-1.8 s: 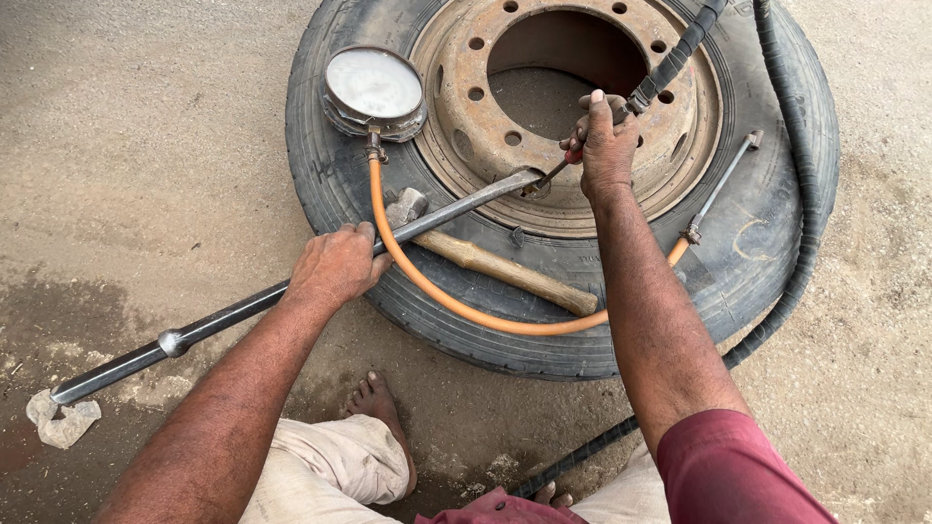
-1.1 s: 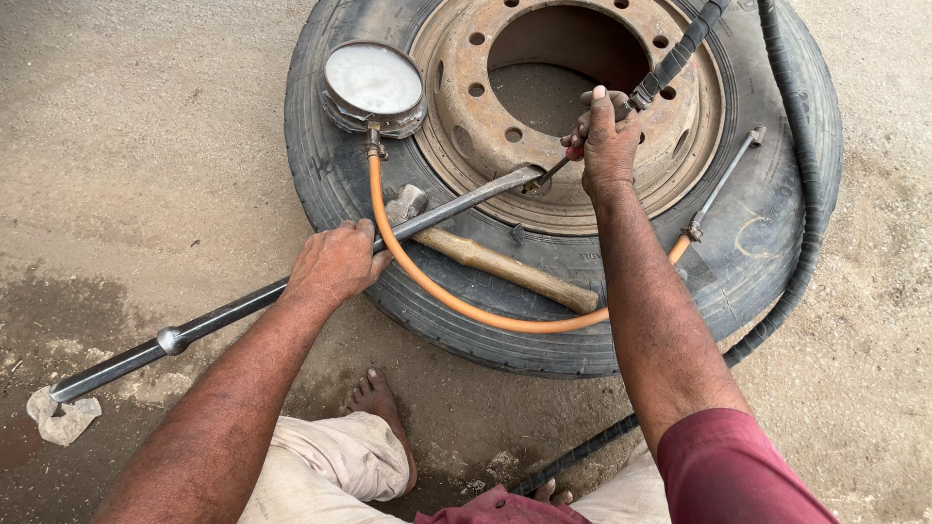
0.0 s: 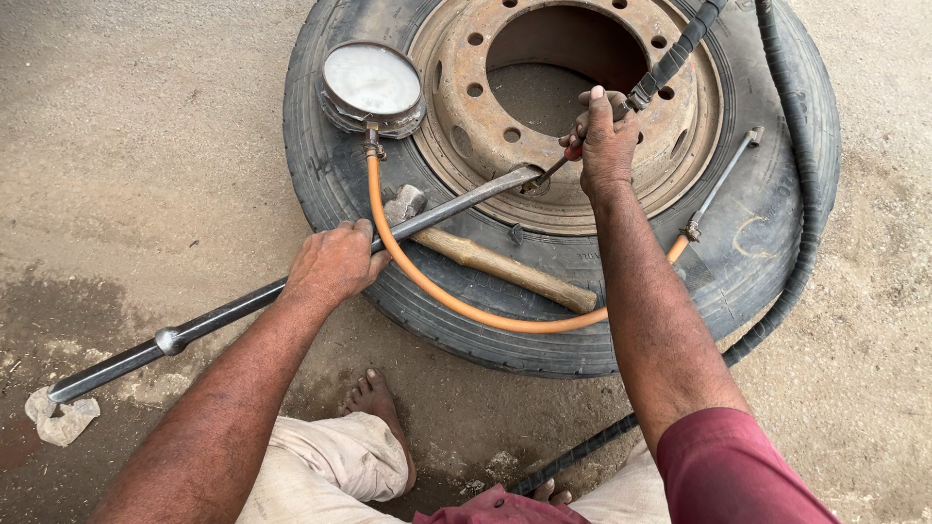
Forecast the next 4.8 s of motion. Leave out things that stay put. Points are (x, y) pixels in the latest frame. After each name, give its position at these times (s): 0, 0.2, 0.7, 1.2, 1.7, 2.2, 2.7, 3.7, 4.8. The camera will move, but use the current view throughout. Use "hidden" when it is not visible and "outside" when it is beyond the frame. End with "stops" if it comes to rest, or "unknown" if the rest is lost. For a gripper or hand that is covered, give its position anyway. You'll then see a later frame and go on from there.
long steel pry bar: (323, 266) (323, 266) (327, 266) (336, 264) (347, 259) (345, 258) (335, 261) stops

